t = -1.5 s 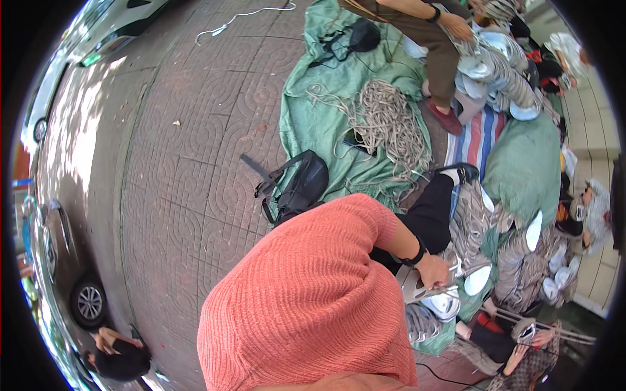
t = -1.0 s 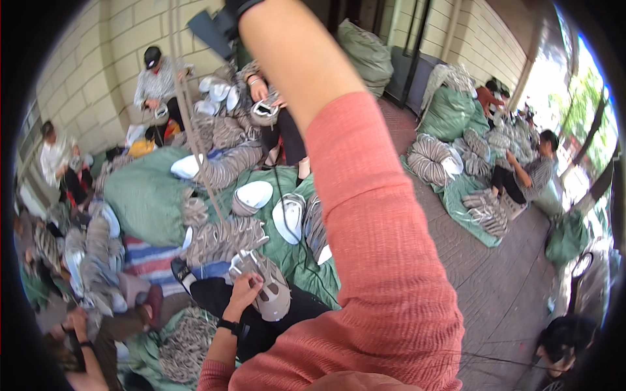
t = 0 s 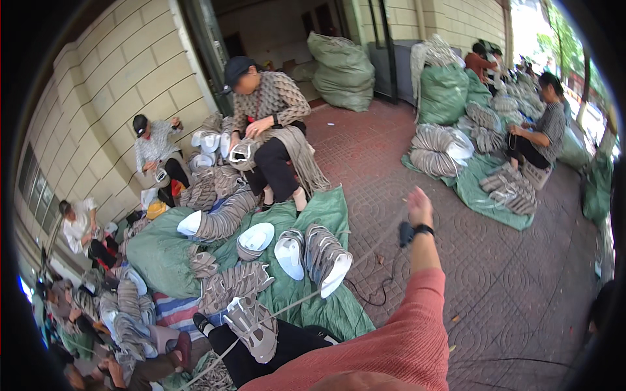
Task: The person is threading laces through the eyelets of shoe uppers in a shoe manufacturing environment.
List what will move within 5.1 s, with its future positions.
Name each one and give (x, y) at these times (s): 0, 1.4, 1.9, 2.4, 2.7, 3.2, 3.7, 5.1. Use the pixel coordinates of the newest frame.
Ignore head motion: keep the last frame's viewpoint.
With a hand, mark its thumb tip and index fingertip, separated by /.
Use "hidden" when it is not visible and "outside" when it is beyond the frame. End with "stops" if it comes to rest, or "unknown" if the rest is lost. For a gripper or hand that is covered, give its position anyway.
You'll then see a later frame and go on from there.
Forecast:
grey and white shoe upper: (252, 329) (252, 334) (255, 333) (261, 336) (261, 333) (257, 339) (255, 343) (252, 336)
grey flat shoelace: (289, 307) (256, 361) (255, 335) (261, 344) (259, 338) (243, 345) (242, 345) (239, 335)
left hand: outside (249, 362)/(243, 355) (236, 339)/(234, 338) (258, 348)/(256, 348) (255, 339)/(260, 343) (238, 350)/(236, 337) (236, 348)/(232, 345) (237, 340)/(228, 333)
right hand: (418, 187)/(414, 185) (266, 358)/(274, 360) (251, 316)/(254, 317) (259, 336)/(257, 336) (255, 335)/(252, 335) (239, 341)/(235, 339) (236, 345)/(231, 344) (228, 329)/(228, 324)

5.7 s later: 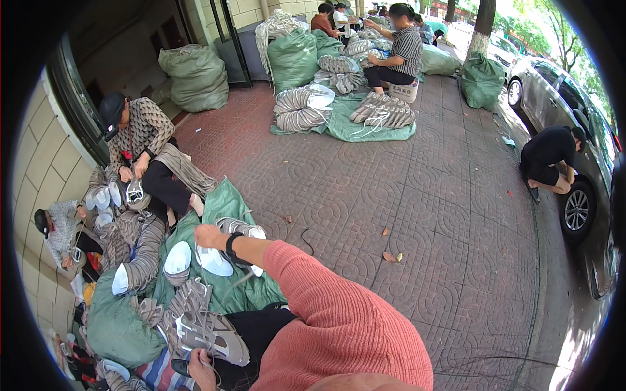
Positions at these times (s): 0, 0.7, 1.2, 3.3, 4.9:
grey and white shoe upper: (211, 337) (211, 337) (218, 347) (224, 344) (226, 344)
grey flat shoelace: (203, 327) (213, 338) (222, 346) hidden hidden
left hand: (200, 351)/(199, 353) (207, 355)/(211, 353) (223, 355)/(224, 355) (223, 360)/(216, 355) (223, 352)/(217, 349)
right hand: (197, 238)/(197, 236) (210, 254)/(206, 250) (215, 336)/(211, 332) (219, 348)/(215, 345) (215, 348)/(214, 346)

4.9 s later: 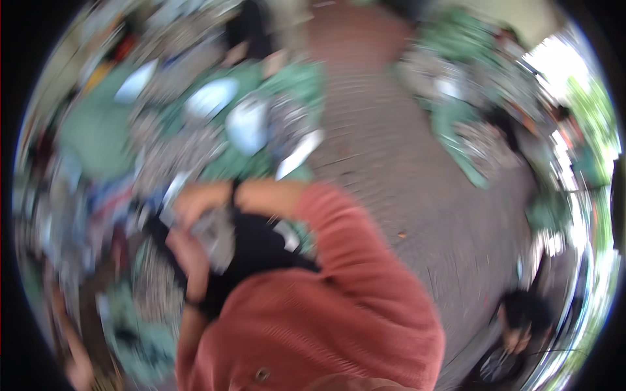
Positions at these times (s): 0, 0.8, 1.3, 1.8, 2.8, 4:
left hand: (193, 227)/(189, 219) (194, 232)/(190, 220) (206, 230)/(204, 224) (199, 233)/(197, 232) stops
right hand: (191, 223)/(191, 217) (207, 183)/(206, 185) (215, 207)/(213, 204) (197, 215)/(194, 211) (204, 215)/(201, 210) (201, 216)/(203, 209)

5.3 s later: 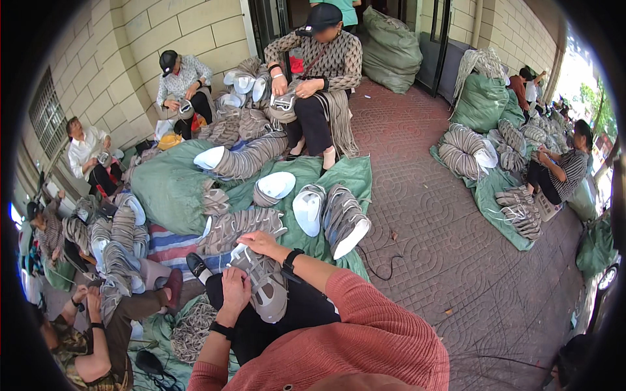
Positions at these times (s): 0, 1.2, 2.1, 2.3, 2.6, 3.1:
grey flat shoelace: (257, 277) (258, 303) (278, 289) (277, 287) (278, 288) (274, 283)
left hand: (247, 281)/(244, 278) (175, 345)/(183, 355) (273, 290)/(268, 280) (273, 292)/(269, 283) (272, 291)/(270, 282) (272, 282)/(275, 280)
right hand: (238, 240)/(240, 241) (306, 252)/(301, 249) (285, 287)/(288, 291) (283, 284)/(285, 289) (284, 285)/(285, 287) (282, 279)/(269, 261)

